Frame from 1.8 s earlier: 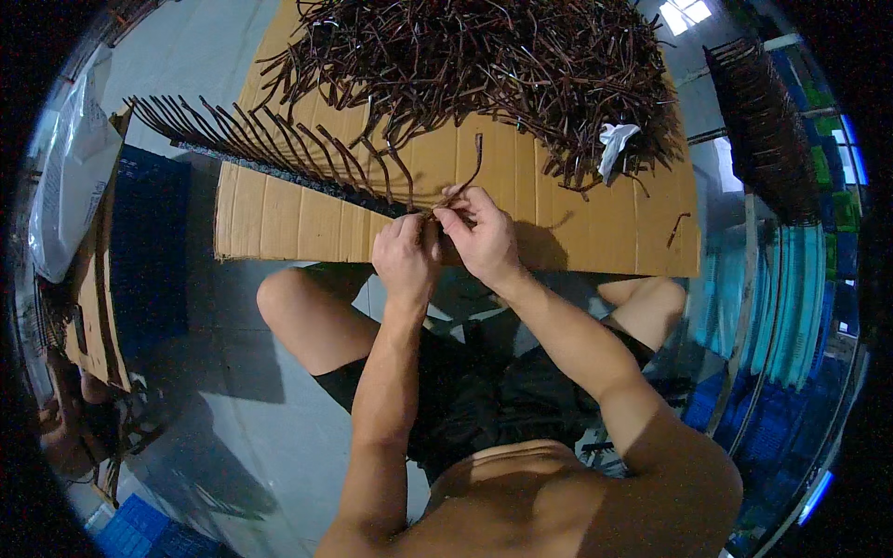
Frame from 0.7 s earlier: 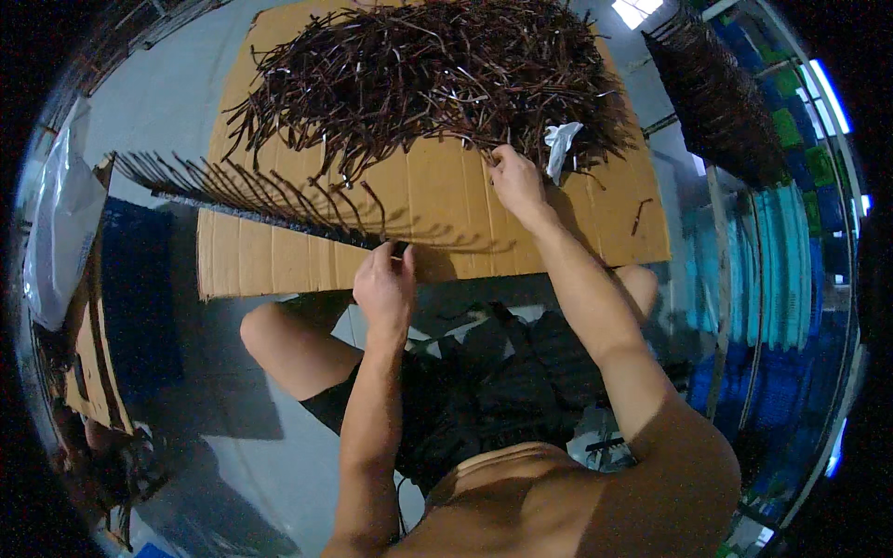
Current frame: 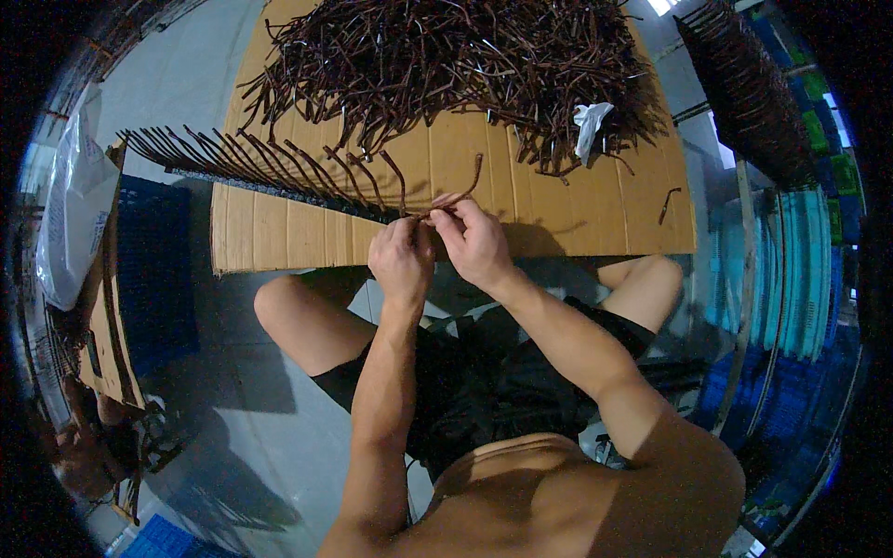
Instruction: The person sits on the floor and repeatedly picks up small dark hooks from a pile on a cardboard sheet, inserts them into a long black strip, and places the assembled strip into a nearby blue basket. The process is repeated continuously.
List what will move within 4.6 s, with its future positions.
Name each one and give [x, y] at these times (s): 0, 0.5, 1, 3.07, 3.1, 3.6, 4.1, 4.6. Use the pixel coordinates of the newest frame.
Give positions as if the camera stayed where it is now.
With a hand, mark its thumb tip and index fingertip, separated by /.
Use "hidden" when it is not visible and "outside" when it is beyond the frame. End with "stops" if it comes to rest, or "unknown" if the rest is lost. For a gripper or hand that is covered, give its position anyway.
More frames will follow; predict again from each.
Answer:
black strip filled with hooks: [286, 194] [284, 195] [289, 199] [751, 425] [748, 443] hidden hidden hidden
long black strip: hidden hidden hidden hidden hidden hidden [753, 299] [475, 213]
small brown hook: [472, 186] [413, 192] [418, 190] hidden hidden hidden hidden hidden
left hand: [423, 222]/[416, 225] [418, 227]/[405, 230] [438, 228]/[421, 226] [507, 203]/[507, 205] [486, 216]/[489, 216] [551, 251]/[552, 258] [476, 238]/[490, 251] [308, 221]/[292, 211]
right hand: [437, 212]/[437, 204] [430, 209]/[425, 201] [486, 179]/[502, 171] [766, 385]/[766, 389] [760, 410]/[760, 414] [753, 456]/[752, 462] [755, 298]/[758, 291] [457, 208]/[455, 198]

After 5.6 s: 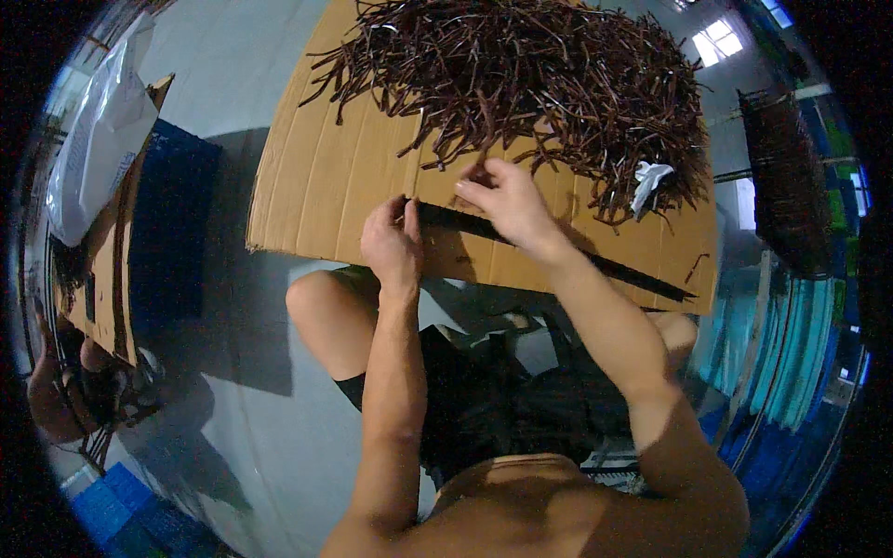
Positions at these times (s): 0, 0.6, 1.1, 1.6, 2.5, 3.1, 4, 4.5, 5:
long black strip: [555, 251] [548, 249] [550, 245] [549, 247] [551, 245] [541, 243] [549, 245] [522, 236] [531, 240]
small brown hook: [477, 165] [421, 162] [405, 154] [397, 159] [395, 155] [372, 154] [372, 155] [351, 142] [344, 146]
small brown hook: hidden hidden [456, 164] [441, 167] [414, 158] [393, 158] [391, 158] [367, 144] [361, 149]
small brown hook: hidden hidden hidden hidden [469, 169] [418, 165] [415, 164] [390, 150] [383, 153]
small brown hook: hidden hidden hidden hidden hidden hidden [440, 173] [412, 156] [407, 161]
small brown hook: hidden hidden hidden hidden hidden hidden hidden [495, 155] [431, 168]
left hand: [410, 201]/[401, 198] [412, 204]/[406, 206] [429, 206]/[418, 205] [425, 208]/[418, 205] [438, 206]/[432, 206] [424, 204]/[421, 209] [439, 209]/[433, 208] [438, 203]/[425, 199] [431, 204]/[424, 201]
right hand: [459, 184]/[461, 181] [415, 186]/[418, 181] [436, 184]/[438, 177] [422, 189]/[423, 184] [455, 182]/[455, 180] [502, 161]/[514, 147] [447, 203]/[445, 188] [510, 165]/[510, 154] [442, 193]/[440, 183]

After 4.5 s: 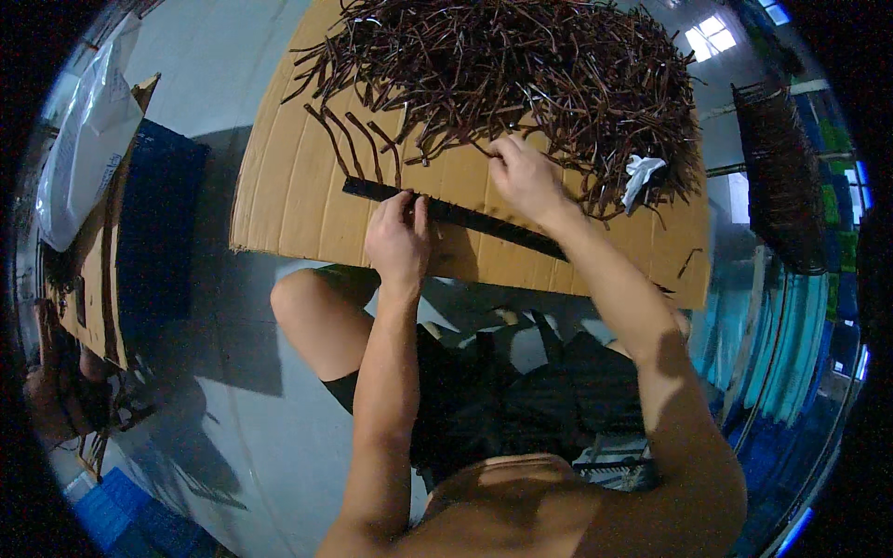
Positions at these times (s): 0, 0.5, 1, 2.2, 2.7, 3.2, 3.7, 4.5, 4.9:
long black strip: [509, 232] [518, 236] [495, 228] [498, 228] [501, 228] [480, 221] [473, 220] [479, 223] [459, 215]
small brown hook: [332, 138] [325, 143] [314, 137] [310, 138] [310, 137] [288, 134] [290, 134] [285, 131] [276, 130]
small brown hook: [349, 139] [343, 145] [332, 139] [328, 139] [329, 138] [303, 134] [306, 134] [302, 132] [290, 129]
small brown hook: [373, 145] [365, 149] [353, 142] [350, 142] [351, 142] [325, 137] [327, 137] [323, 136] [310, 130]
small brown hook: [395, 151] [389, 156] [376, 150] [374, 148] [374, 148] [346, 144] [348, 142] [343, 141] [332, 136]
small brown hook: [481, 149] [413, 163] [398, 154] [396, 153] [396, 153] [368, 146] [369, 145] [365, 142] [351, 138]
small brown hook: hidden hidden [505, 140] [444, 165] [447, 166] [388, 151] [389, 149] [385, 145] [372, 143]
small brown hook: hidden hidden hidden hidden hidden [421, 115] [417, 118] [417, 164] [401, 152]
left hand: [422, 199]/[408, 195] [414, 200]/[408, 197] [424, 199]/[412, 197] [419, 199]/[413, 198] [419, 207]/[412, 193] [398, 192]/[389, 197] [416, 195]/[402, 190] [411, 198]/[404, 195] [407, 194]/[399, 192]
right hand: [497, 159]/[496, 148] [425, 189]/[424, 179] [507, 155]/[505, 147] [437, 181]/[438, 174] [439, 180]/[438, 174] [436, 115]/[449, 108] [409, 121]/[429, 107] [410, 185]/[418, 175] [430, 95]/[453, 79]

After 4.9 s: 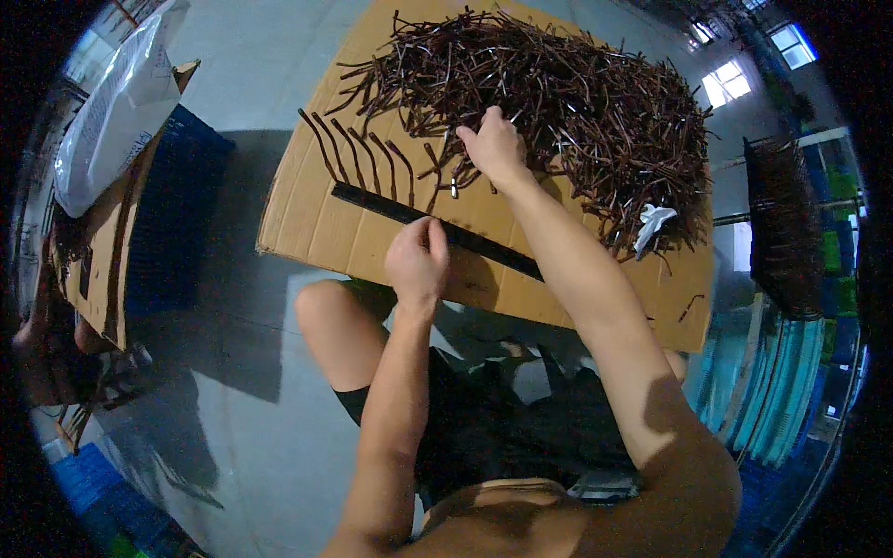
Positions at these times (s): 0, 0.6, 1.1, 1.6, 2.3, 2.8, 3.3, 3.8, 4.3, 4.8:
small brown hook: [320, 141] [320, 137] [316, 136] [316, 138] [313, 139] [311, 144] [313, 141] [305, 145] [297, 137] [298, 136]
small brown hook: [333, 142] [334, 140] [331, 139] [330, 140] [326, 142] [323, 146] [326, 144] [318, 147] [309, 139] [311, 138]
small brown hook: [353, 146] [354, 146] [350, 144] [348, 145] [344, 146] [340, 151] [345, 149] [336, 152] [327, 143] [328, 143]
small brown hook: [373, 156] [371, 153] [368, 151] [366, 151] [362, 153] [358, 158] [360, 156] [353, 158] [343, 148] [344, 148]
small brown hook: [391, 160] [391, 157] [389, 156] [386, 158] [382, 159] [376, 164] [380, 161] [371, 163] [361, 154] [362, 154]
small brown hook: [410, 169] [409, 164] [407, 163] [405, 165] [402, 169] [396, 172] [399, 169] [390, 171] [380, 162] [380, 161]
small brown hook: [437, 181] [436, 176] [434, 177] [433, 176] [430, 176] [422, 175] [425, 172] [418, 171] [406, 162] [406, 162]
small brown hook: hidden [494, 197] [468, 194] [453, 192] [449, 188] [443, 184] [447, 181] [438, 180] [427, 173] [427, 172]
small brown hook: hidden hidden hidden hidden [487, 200] [489, 200] [481, 195] [455, 193] [443, 180] [443, 179]
left hand: [438, 221]/[429, 219] [446, 222]/[432, 216] [443, 223]/[437, 222] [442, 224]/[435, 222] [457, 233]/[449, 229] [446, 232]/[442, 223] [441, 237]/[439, 226] [437, 233]/[430, 229] [442, 230]/[432, 227] [452, 231]/[446, 224]
right hand: [466, 129]/[489, 117] [489, 185]/[491, 191] [456, 204]/[456, 198] [446, 217]/[450, 208] [466, 202]/[468, 201] [461, 211]/[460, 212] [455, 203]/[464, 208] [443, 226]/[446, 216] [475, 214]/[475, 205] [467, 214]/[470, 206]

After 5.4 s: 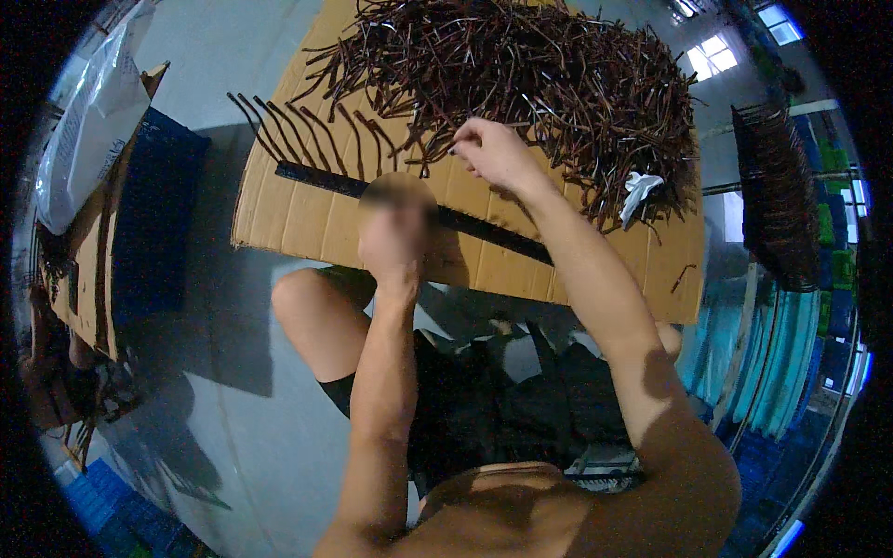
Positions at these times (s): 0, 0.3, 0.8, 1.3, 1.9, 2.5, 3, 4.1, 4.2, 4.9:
long black strip: [449, 218] [455, 218] [444, 215] [441, 211] [442, 213] [433, 208] [436, 212] [430, 211] stops
small brown hook: [253, 123] [253, 122] [248, 123] [241, 120] [240, 121] [226, 118] [227, 120] [214, 124] stops
small brown hook: hidden [465, 141] [447, 165] [423, 164] [418, 165] [393, 156] hidden hidden hidden hidden
small brown hook: hidden hidden hidden [459, 120] [453, 172] [412, 161] [411, 157] hidden hidden hidden
small brown hook: hidden hidden hidden hidden hidden [448, 137] [458, 159] [407, 154] stops
small brown hook: hidden hidden hidden hidden hidden hidden hidden [457, 161] [456, 162] [423, 160]
left hand: [412, 203]/[406, 209] [437, 202]/[426, 195] [431, 205]/[424, 198] [420, 202]/[413, 205] [431, 200]/[425, 199] [415, 192]/[407, 194] [421, 202]/[419, 201] [420, 201]/[412, 200] stops
right hand: [452, 149]/[455, 147] [462, 152]/[471, 148] [435, 186]/[437, 179] [457, 129]/[458, 108] [444, 185]/[447, 183] [459, 154]/[454, 151] [453, 162]/[462, 159] [434, 169]/[441, 170] [432, 171]/[441, 171] [421, 189]/[423, 178]

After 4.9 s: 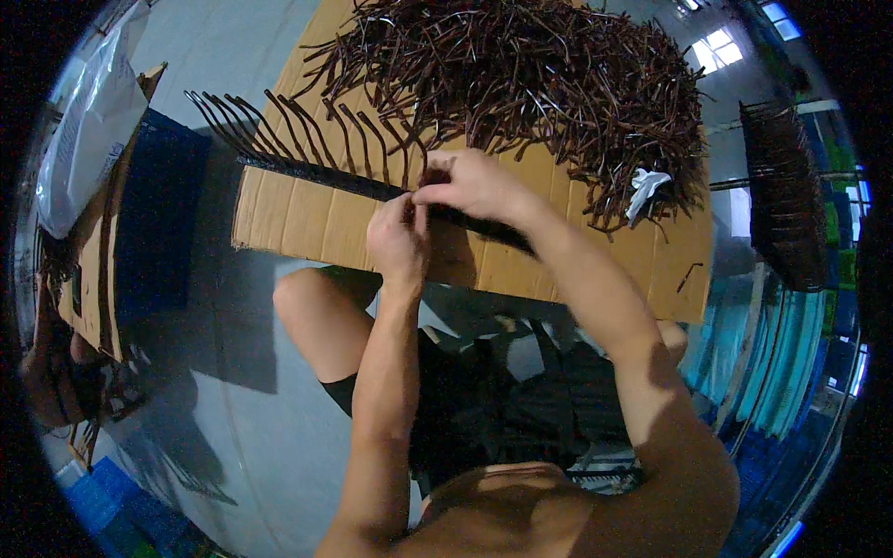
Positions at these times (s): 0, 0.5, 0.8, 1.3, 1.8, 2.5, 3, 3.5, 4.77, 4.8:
long black strip: [430, 206] [413, 201] [407, 198] [401, 200] [400, 196] [395, 195] [402, 195] [398, 194] stops
small brown hook: [211, 121] [204, 118] [203, 122] [199, 124] [201, 120] [201, 124] [204, 119] [194, 116] stops
small brown hook: [424, 158] [409, 151] [407, 151] [403, 152] [407, 150] [402, 153] [401, 153] [383, 144] hidden hidden
small brown hook: hidden hidden hidden [492, 148] [466, 161] [448, 162] [453, 161] [409, 152] [398, 149] [398, 148]
small brown hook: hidden hidden hidden hidden hidden hidden hidden [467, 133] [417, 157] [417, 157]
right hand: [423, 188]/[425, 176] [471, 126]/[495, 110] [479, 155]/[491, 132] [490, 146]/[497, 138] [453, 149]/[465, 164] [428, 183]/[434, 175] [425, 191]/[433, 183] [465, 155]/[473, 134] [447, 159]/[456, 154] [446, 163]/[453, 158]

